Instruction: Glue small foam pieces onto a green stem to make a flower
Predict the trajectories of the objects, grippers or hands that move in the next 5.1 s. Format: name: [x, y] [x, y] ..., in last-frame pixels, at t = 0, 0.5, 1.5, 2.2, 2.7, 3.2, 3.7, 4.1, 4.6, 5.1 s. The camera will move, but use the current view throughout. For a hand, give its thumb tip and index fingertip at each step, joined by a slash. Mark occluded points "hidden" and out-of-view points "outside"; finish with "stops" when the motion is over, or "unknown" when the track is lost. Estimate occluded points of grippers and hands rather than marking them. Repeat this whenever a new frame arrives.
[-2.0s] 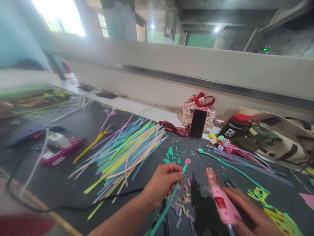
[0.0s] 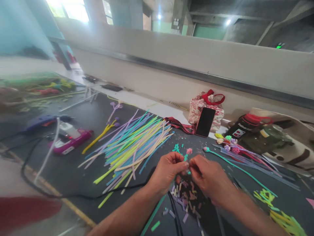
green pipe-cleaner stem with pink bud: [168, 190] [168, 190] [168, 190] [169, 190] [169, 194] [171, 193] [171, 195] [171, 198] [163, 208] [193, 182]
small green piece: hidden [188, 165] [189, 167] [194, 163] [191, 166] [191, 169] [193, 175] [194, 177] [206, 172] [203, 178]
left hand: [190, 164]/[183, 162] [188, 162]/[181, 161] [189, 162]/[182, 163] [191, 163]/[184, 163] [191, 165]/[184, 164] [191, 167]/[185, 166] [195, 174]/[188, 170] [195, 178]/[189, 173] [190, 174]/[194, 186] [193, 186]/[197, 200]
right hand: [193, 167]/[191, 170] [191, 163]/[188, 166] [191, 165]/[189, 170] [194, 166]/[193, 165] [192, 162]/[193, 168] [192, 165]/[193, 176] [193, 175]/[194, 178] [198, 180]/[194, 180] [210, 175]/[207, 177] [208, 180]/[205, 183]

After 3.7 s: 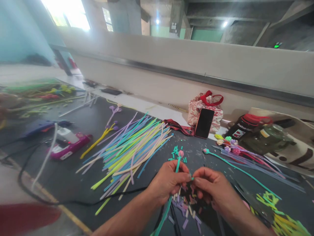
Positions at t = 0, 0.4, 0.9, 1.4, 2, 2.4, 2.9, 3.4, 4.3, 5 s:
green pipe-cleaner stem with pink bud: [170, 200] [170, 203] [161, 214] [193, 185] [196, 188] [196, 186] [195, 187] [198, 179] stops
small green piece: [192, 178] [193, 180] [206, 175] [203, 182] [198, 190] [198, 191] [199, 185] [200, 179] stops
left hand: [193, 178]/[187, 174] [194, 182]/[188, 176] [189, 178]/[193, 190] [193, 190]/[197, 205] [192, 195]/[198, 214] [193, 197]/[200, 216] [193, 198]/[200, 216] [197, 186]/[202, 202] [199, 181]/[191, 199] [202, 184]/[193, 201]
right hand: [192, 179]/[193, 182] [198, 183]/[193, 184] [210, 179]/[207, 180] [208, 184]/[205, 187] [206, 191]/[202, 192] [203, 190]/[201, 193] [203, 190]/[204, 200] [220, 182]/[211, 174] [204, 181]/[200, 168] [204, 180]/[196, 173]

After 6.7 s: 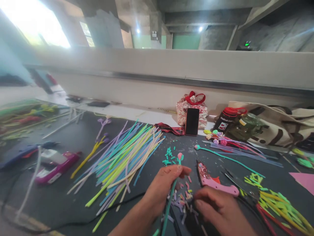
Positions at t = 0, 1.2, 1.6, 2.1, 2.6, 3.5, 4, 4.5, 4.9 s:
pink hot glue gun: [212, 182] [212, 182] [212, 182] [212, 182] [212, 182] [212, 182] [208, 181] [222, 173] [211, 175]
left hand: [182, 167]/[189, 173] [181, 167]/[178, 175] [183, 169]/[178, 176] [183, 168]/[178, 172] [176, 163]/[174, 172] [177, 164]/[177, 170] [179, 165]/[180, 174] [177, 163]/[176, 168] [176, 161]/[174, 168]
right hand: [197, 199]/[194, 204] [184, 169]/[186, 175] [181, 167]/[184, 174] [185, 164]/[184, 175] [222, 195]/[223, 191] [216, 208]/[219, 181] [225, 190]/[211, 181] [222, 181]/[212, 171] [213, 186]/[199, 182]

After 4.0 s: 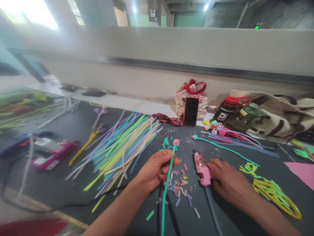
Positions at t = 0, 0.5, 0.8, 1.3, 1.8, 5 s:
pink hot glue gun: [202, 170] [213, 162] [200, 165] [200, 166] [200, 165] hidden
left hand: [174, 155]/[175, 163] [172, 153]/[171, 157] [171, 151]/[169, 157] [172, 151]/[169, 158] [172, 151]/[170, 158] [173, 152]/[173, 157]
right hand: [219, 178]/[206, 169] [216, 170]/[207, 160] [207, 174]/[194, 170] [203, 174]/[193, 174] [202, 174]/[192, 176] unknown

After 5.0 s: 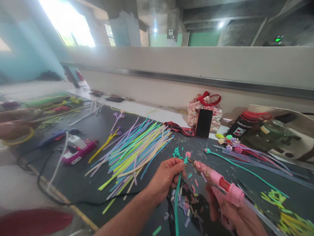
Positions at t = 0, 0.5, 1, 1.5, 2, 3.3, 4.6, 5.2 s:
green pipe-cleaner stem with pink bud: [177, 195] [176, 194] [175, 193] [175, 192] [161, 196] [165, 195] [163, 205] [160, 211]
pink hot glue gun: hidden hidden [223, 194] [211, 182] [207, 187] stops
small green piece: [186, 160] [186, 160] [182, 156] [177, 153] [178, 153] [180, 154] [191, 171] [194, 179]
small green piece: hidden hidden hidden hidden hidden [185, 161] [199, 166] [198, 178]
left hand: [186, 164]/[185, 169] [186, 164]/[185, 170] [183, 160]/[181, 168] [178, 157]/[178, 162] [179, 157]/[176, 162] [181, 158]/[178, 162] [189, 175]/[186, 178] [194, 179]/[190, 185]

